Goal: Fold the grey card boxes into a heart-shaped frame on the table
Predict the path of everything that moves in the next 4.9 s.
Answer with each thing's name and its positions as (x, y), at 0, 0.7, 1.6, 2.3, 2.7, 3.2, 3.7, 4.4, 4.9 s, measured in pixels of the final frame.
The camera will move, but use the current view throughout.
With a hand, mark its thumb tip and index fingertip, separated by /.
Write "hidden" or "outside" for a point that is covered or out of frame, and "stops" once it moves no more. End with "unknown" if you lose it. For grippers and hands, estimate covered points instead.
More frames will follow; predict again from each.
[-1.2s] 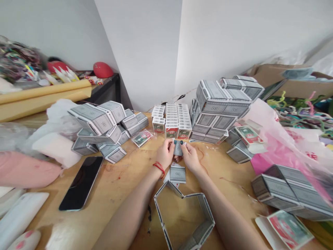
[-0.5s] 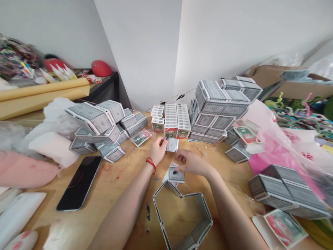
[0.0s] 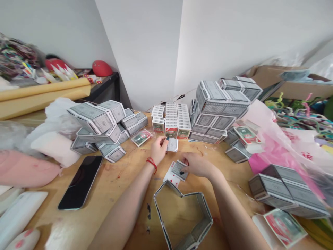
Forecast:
folded grey playing card: (180, 170) (185, 153) (189, 149) (189, 149) hidden hidden hidden hidden hidden
red and green playing card box: (142, 137) (144, 135) (146, 134) (158, 139) (175, 144) (178, 148) (182, 147) (181, 148) (184, 146)
left hand: (167, 140)/(168, 140) (151, 141)/(152, 137) (152, 140)/(149, 136) (164, 142)/(158, 135) (176, 149)/(169, 137) (177, 151)/(175, 138) (175, 150)/(177, 140) (173, 151)/(178, 140) (177, 146)/(173, 143)
right hand: (185, 169)/(185, 165) (185, 149)/(183, 153) (176, 153)/(176, 161) (177, 150)/(177, 158) (176, 163)/(175, 141) (179, 158)/(177, 142) (179, 157)/(181, 140) (178, 156)/(182, 141) (180, 154)/(183, 140)

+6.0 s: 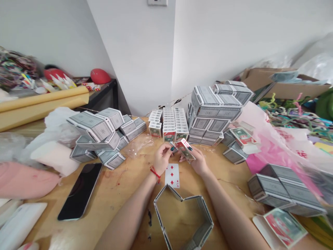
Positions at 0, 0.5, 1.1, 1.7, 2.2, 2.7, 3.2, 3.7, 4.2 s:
red and green playing card box: (185, 149) (191, 147) (185, 150) (184, 151) (178, 154) (179, 152) (183, 149) stops
left hand: (173, 149)/(172, 152) (162, 145)/(162, 148) (176, 153)/(177, 150) (169, 148)/(174, 150) (167, 148)/(172, 146) (169, 151)/(168, 140) (170, 152)/(173, 144) (172, 155)/(177, 149) (174, 154)/(175, 151)
right hand: (189, 150)/(181, 149) (198, 142)/(187, 143) (190, 147)/(182, 151) (190, 147)/(184, 152) (179, 163)/(179, 151) (179, 160)/(184, 142) (183, 154)/(189, 142) (184, 151)/(190, 144) (185, 150)/(191, 144)

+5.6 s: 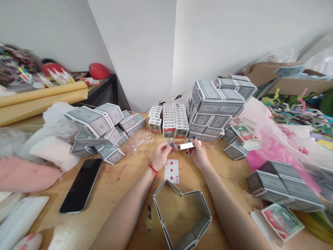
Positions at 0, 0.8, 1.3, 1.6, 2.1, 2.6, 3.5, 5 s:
red and green playing card box: (189, 145) (187, 148) (183, 147) (182, 147) (183, 147) (187, 144) (185, 148) (186, 150)
left hand: (173, 145)/(173, 151) (173, 144)/(171, 151) (177, 152)/(174, 149) (174, 151)/(176, 145) (176, 151)/(178, 147) (178, 152)/(176, 155) (181, 160)/(177, 165) (128, 138)/(130, 132)
right hand: (193, 140)/(191, 142) (192, 139)/(188, 141) (190, 140)/(190, 142) (189, 141)/(189, 143) (191, 140)/(189, 143) (191, 141)/(190, 145) (190, 141)/(190, 149) (189, 143)/(190, 149)

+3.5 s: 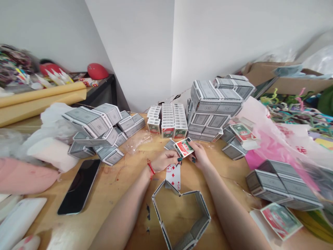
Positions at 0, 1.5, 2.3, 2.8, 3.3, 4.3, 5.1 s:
left hand: (180, 160)/(176, 165) (127, 139)/(128, 132) (177, 150)/(179, 145) (178, 151)/(178, 146) (177, 150)/(179, 144) (176, 149)/(179, 143) (182, 154)/(182, 141)
right hand: (189, 141)/(189, 149) (187, 143)/(189, 149) (188, 142)/(186, 144) (188, 142)/(185, 143) (188, 142)/(185, 143) (188, 143)/(185, 145) (187, 143)/(185, 146)

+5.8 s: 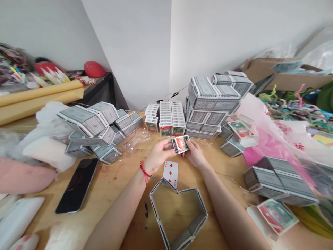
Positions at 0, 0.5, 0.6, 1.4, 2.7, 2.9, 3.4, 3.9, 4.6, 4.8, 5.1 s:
left hand: (180, 152)/(181, 138) (176, 148)/(174, 136) (175, 147)/(174, 138) (175, 148)/(176, 143) (172, 145)/(176, 144) (174, 146)/(177, 144) (177, 149)/(177, 146) (174, 146)/(176, 147) (176, 149)/(179, 149) stops
right hand: (186, 140)/(183, 143) (185, 140)/(182, 141) (184, 141)/(181, 142) (182, 142)/(182, 143) (184, 141)/(182, 141) (183, 141)/(182, 141) (182, 141)/(182, 142) (183, 140)/(182, 142) (185, 141)/(183, 134) stops

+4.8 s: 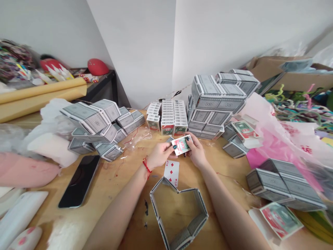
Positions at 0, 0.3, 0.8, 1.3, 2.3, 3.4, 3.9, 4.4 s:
left hand: (178, 148)/(180, 150) (178, 146)/(180, 148) (176, 146)/(179, 148) (175, 146)/(178, 148) (171, 143)/(171, 151) (167, 138)/(171, 142) (171, 142)/(173, 141) (171, 145)/(171, 139)
right hand: (187, 140)/(185, 134) (188, 139)/(186, 134) (188, 139)/(186, 134) (189, 139)/(187, 134) (187, 140)/(187, 136) (183, 143)/(184, 141) (181, 144)/(180, 148) (183, 141)/(180, 141)

